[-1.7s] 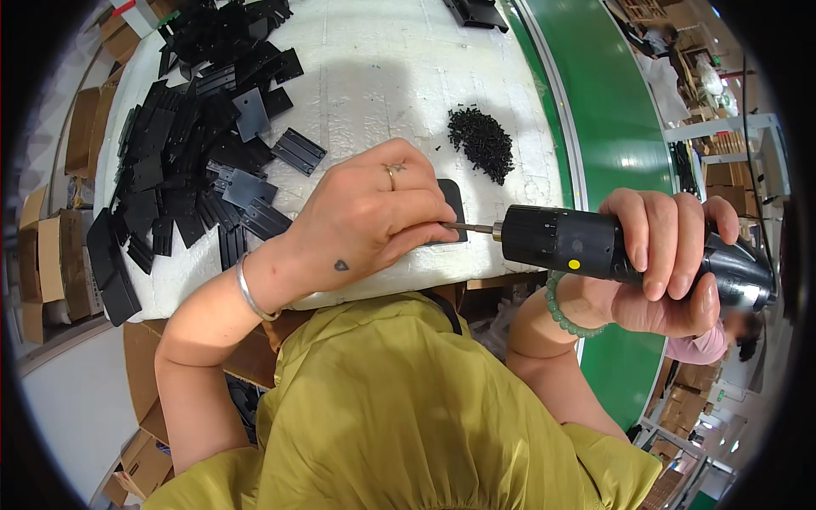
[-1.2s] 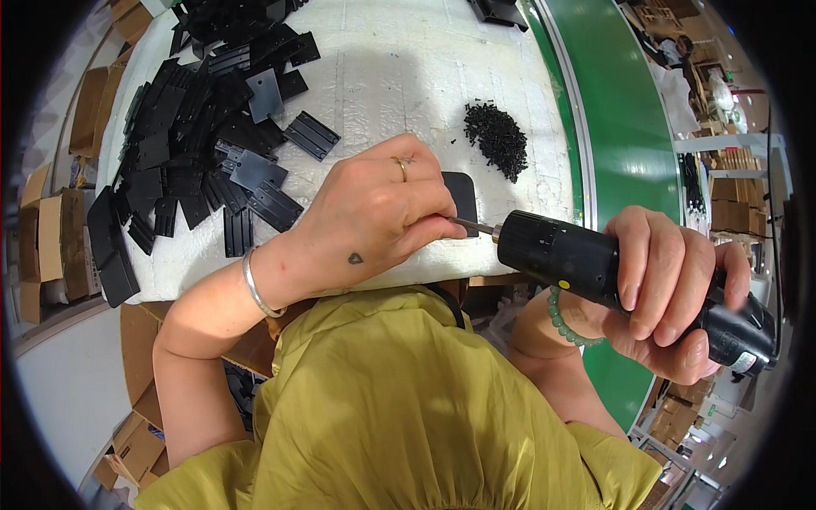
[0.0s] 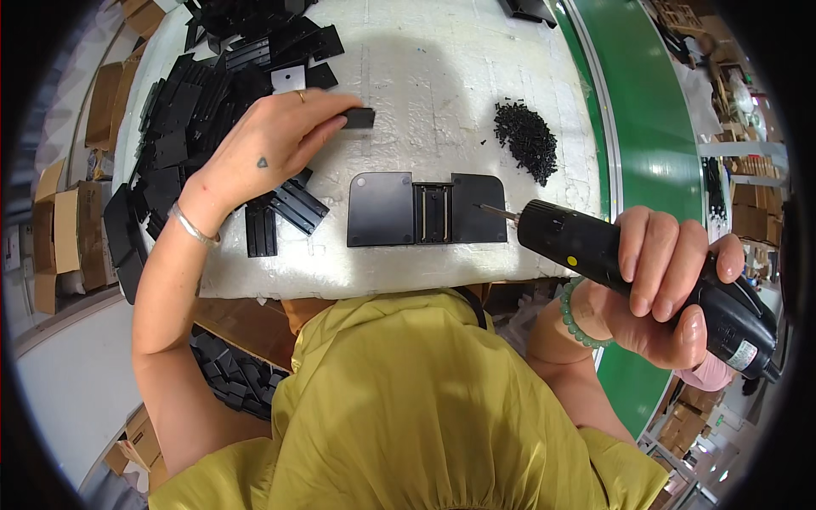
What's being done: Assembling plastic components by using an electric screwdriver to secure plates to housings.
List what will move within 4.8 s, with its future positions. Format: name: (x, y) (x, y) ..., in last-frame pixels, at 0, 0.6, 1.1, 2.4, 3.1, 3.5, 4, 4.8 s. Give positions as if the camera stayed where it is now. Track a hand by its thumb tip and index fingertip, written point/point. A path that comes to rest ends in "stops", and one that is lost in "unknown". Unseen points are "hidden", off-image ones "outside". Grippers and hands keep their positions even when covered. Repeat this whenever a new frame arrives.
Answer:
black electric screwdriver: (631, 268) (625, 266) (624, 272) (568, 235) (504, 234) (495, 230) (498, 234) (632, 163)
black plastic housing: (427, 210) (427, 210) (427, 210) (429, 219) stops
small black plastic plate: (354, 119) (434, 212) (437, 215) (436, 219) stops
left hand: (332, 128)/(352, 108) (434, 199)/(454, 176) (438, 203)/(456, 182) (437, 219)/(429, 184) (438, 223)/(429, 192) (444, 218)/(437, 185) (442, 222)/(435, 191) (460, 181)/(456, 148)
right hand: (686, 331)/(729, 265) (677, 324)/(715, 260) (674, 326)/(714, 266) (596, 255)/(620, 128) (500, 253)/(528, 163) (521, 265)/(540, 180) (497, 269)/(535, 198) (670, 152)/(671, 95)

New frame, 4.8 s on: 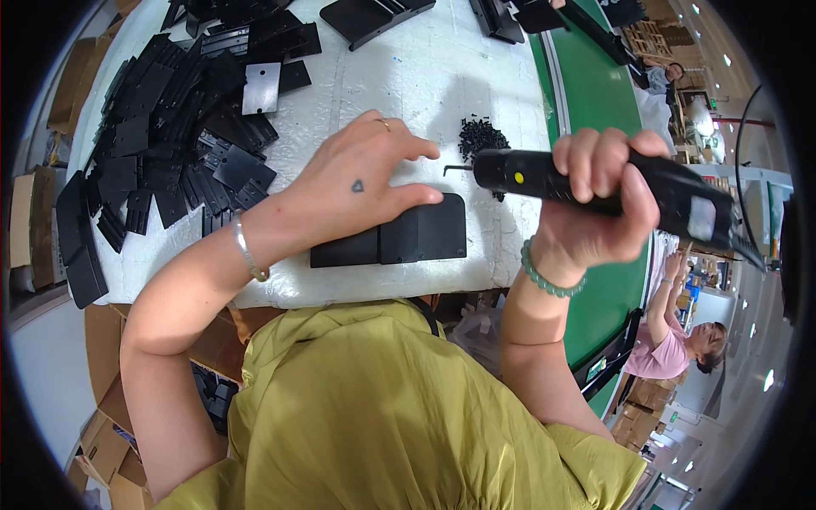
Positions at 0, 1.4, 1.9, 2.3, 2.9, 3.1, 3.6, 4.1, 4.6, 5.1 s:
black electric screwdriver: (599, 187) (526, 318) (505, 312) (483, 316) (596, 205) (559, 218) (573, 198) (493, 198) (516, 168) (607, 254)
black plastic housing: (393, 235) (396, 230) (398, 228) (396, 231) (497, 182) (460, 206) (450, 191) (73, 255) hidden hidden
small black plastic plate: (400, 235) (401, 230) (404, 227) (402, 229) (481, 205) (452, 230) (444, 202) (69, 256) hidden hidden
left hand: (426, 193)/(424, 160) (403, 234)/(390, 198) (403, 232)/(392, 198) (402, 231)/(391, 198) (477, 227)/(453, 145) (440, 206)/(448, 176) (356, 297)/(364, 253) (83, 290)/(85, 282) (85, 365)/(82, 377) (384, 37)/outside
right hand: (637, 180)/(644, 131) (536, 372)/(586, 312) (499, 379)/(552, 323) (468, 382)/(527, 321) (519, 255)/(538, 155) (496, 256)/(516, 178) (556, 215)/(543, 151) (526, 159)/(497, 104) (522, 148)/(499, 103) (608, 250)/(614, 192)

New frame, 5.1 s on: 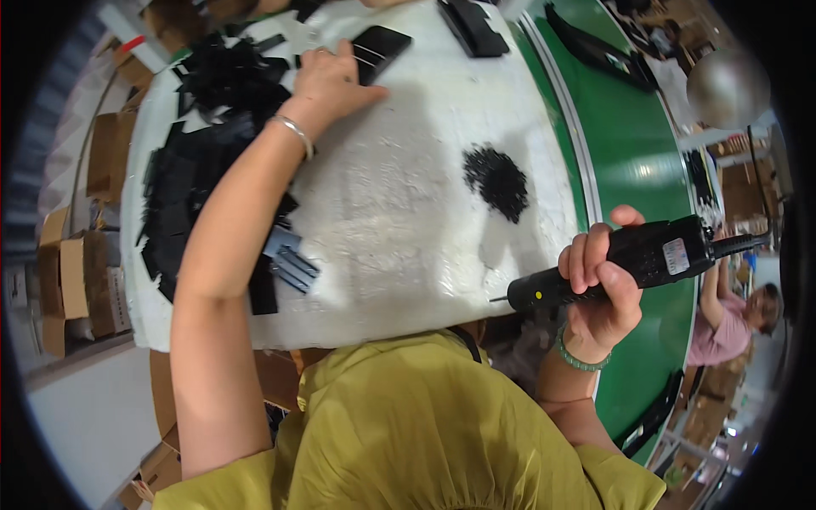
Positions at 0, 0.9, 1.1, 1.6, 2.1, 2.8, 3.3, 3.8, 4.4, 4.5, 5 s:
black electric screwdriver: (609, 265) (590, 106) (598, 110) (645, 202) (632, 252) (586, 321) (598, 301) (584, 287) (551, 302) (539, 302) (483, 297)
black plastic housing: (367, 59) (414, 275) (414, 278) (414, 278) (414, 278) (414, 278) (414, 278) (414, 278) (413, 278) (413, 277) (421, 278)
small black plastic plate: (281, 167) (281, 167) (281, 167) (281, 167) (281, 167) (281, 167) (282, 162) (414, 274) (413, 276) (415, 275) (424, 277)
left hand: (380, 88)/(341, 51) (386, 322)/(402, 243) (403, 298)/(413, 206) (489, 197)/(484, 178) (478, 226)/(463, 212) (454, 257)/(453, 224) (292, 161)/(286, 140) (414, 265)/(405, 253) (405, 259)/(395, 214) (411, 269)/(397, 233) (417, 274)/(416, 245)
right hand: (607, 263)/(611, 197) (587, 76)/(591, 67) (602, 80)/(604, 68) (711, 210)/(717, 149) (711, 311)/(743, 232) (612, 413)/(686, 349) (647, 346)/(695, 269) (651, 337)/(683, 272) (604, 355)/(649, 279) (594, 361)/(639, 284) (512, 337)/(541, 260)

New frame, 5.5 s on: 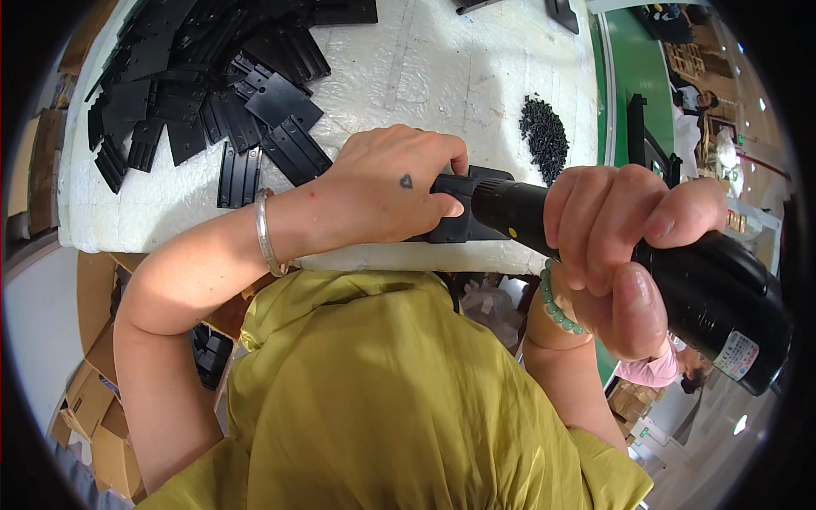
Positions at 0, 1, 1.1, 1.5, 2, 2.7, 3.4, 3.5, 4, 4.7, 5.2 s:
black electric screwdriver: (618, 249) (658, 162) (657, 160) (687, 213) (707, 264) (683, 297) (615, 295) (611, 294) (614, 284) (629, 205) (617, 179)
black plastic housing: (440, 210) (452, 168) (453, 168) (444, 181) (444, 181) (444, 181) (439, 173) (439, 173) (440, 173) (531, 151) (487, 125)
small black plastic plate: (449, 209) (450, 166) (451, 167) (450, 185) (450, 185) (450, 185) (445, 174) (447, 173) (449, 173) (524, 170) (487, 145)
left hand: (449, 204)/(445, 176) (461, 180)/(484, 136) (463, 180)/(484, 140) (521, 151)/(527, 126) (567, 169)/(569, 141) (484, 152)/(497, 69) (438, 186)/(438, 137) (437, 186)/(438, 137) (438, 184)/(445, 136) (541, 172)/(533, 138) (379, 258)/(395, 165)
right hand: (621, 288)/(678, 217) (658, 132)/(666, 118) (653, 130)/(662, 115) (705, 209)/(723, 178) (732, 303)/(759, 271) (690, 349)/(733, 316) (579, 347)/(645, 297) (564, 355)/(633, 301) (600, 336)/(658, 288) (555, 237)/(588, 136) (572, 222)/(583, 105)

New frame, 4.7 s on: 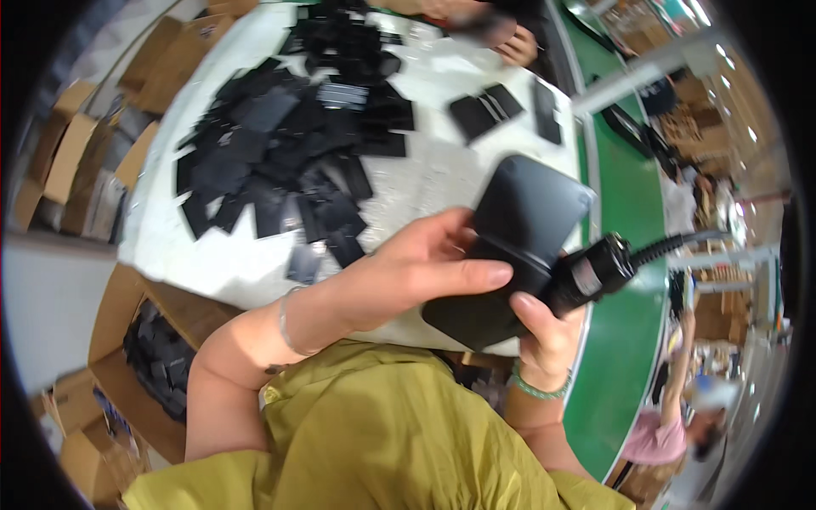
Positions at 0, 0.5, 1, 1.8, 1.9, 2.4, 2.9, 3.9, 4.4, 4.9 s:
black electric screwdriver: (576, 279) (565, 263) (631, 418) (608, 295) (602, 290) (629, 322) (628, 319) (613, 350) (603, 335) (607, 335)
black plastic housing: (507, 252) (479, 238) (153, 216) (168, 218) stops
black plastic housing: (486, 111) (486, 111) (486, 111) (505, 144) (501, 159) (446, 269) stops
small black plastic plate: (502, 265) (478, 250) (152, 213) (164, 214) stops
small black plastic plate: (345, 249) (345, 249) (345, 249) (345, 249) (345, 249) (345, 249) (345, 249) (345, 249) (355, 253) (431, 244)
left hand: (503, 264)/(506, 244) (411, 313)/(423, 261) (134, 224)/(110, 206) (491, 171)/(502, 123) (483, 181)/(502, 137) (412, 299)/(460, 236) (490, 287)/(506, 274) (482, 299)/(499, 294) (336, 271)/(370, 241) (416, 233)/(449, 218)
right hand: (521, 305)/(549, 237) (528, 293)/(547, 216) (690, 478)/(686, 479) (616, 285)/(633, 256) (606, 278)/(622, 250) (662, 330)/(685, 282) (666, 338)/(688, 296) (648, 399)/(686, 354) (643, 359)/(673, 316) (645, 355)/(668, 314)

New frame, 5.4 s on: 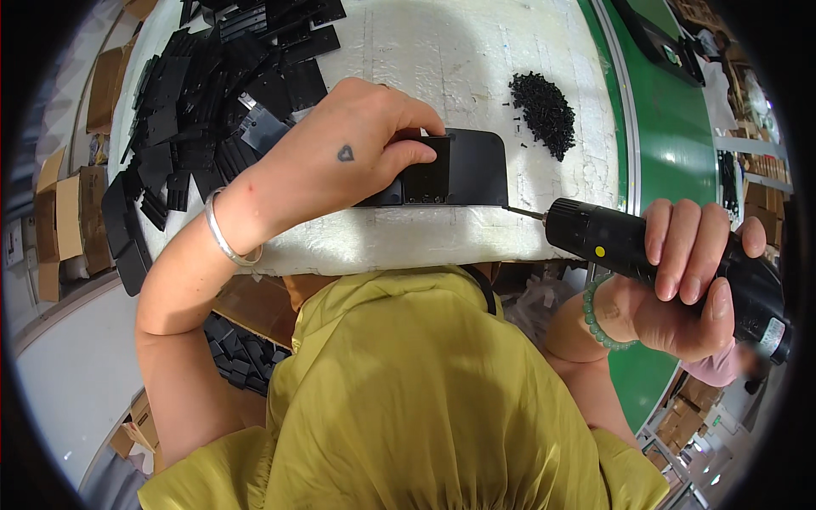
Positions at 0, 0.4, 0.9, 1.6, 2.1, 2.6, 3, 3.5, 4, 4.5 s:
black electric screwdriver: (667, 259) (667, 255) (661, 244) (567, 176) (503, 171) (618, 152) (657, 126) (705, 245) (690, 267) (643, 274)
left hand: (427, 150)/(434, 131) (429, 155)/(439, 135) (423, 150)/(425, 99) (431, 180)/(434, 140) (436, 182)/(433, 148) (431, 183)/(430, 145) (429, 185)/(429, 126) (512, 184)/(516, 161) (498, 195)/(487, 173) (458, 165)/(477, 79)
right hand: (717, 302)/(750, 237) (716, 298)/(749, 235) (716, 296)/(754, 216) (597, 191)/(631, 36) (497, 184)/(542, 62) (658, 149)/(660, 30) (632, 99)/(646, 68) unknown

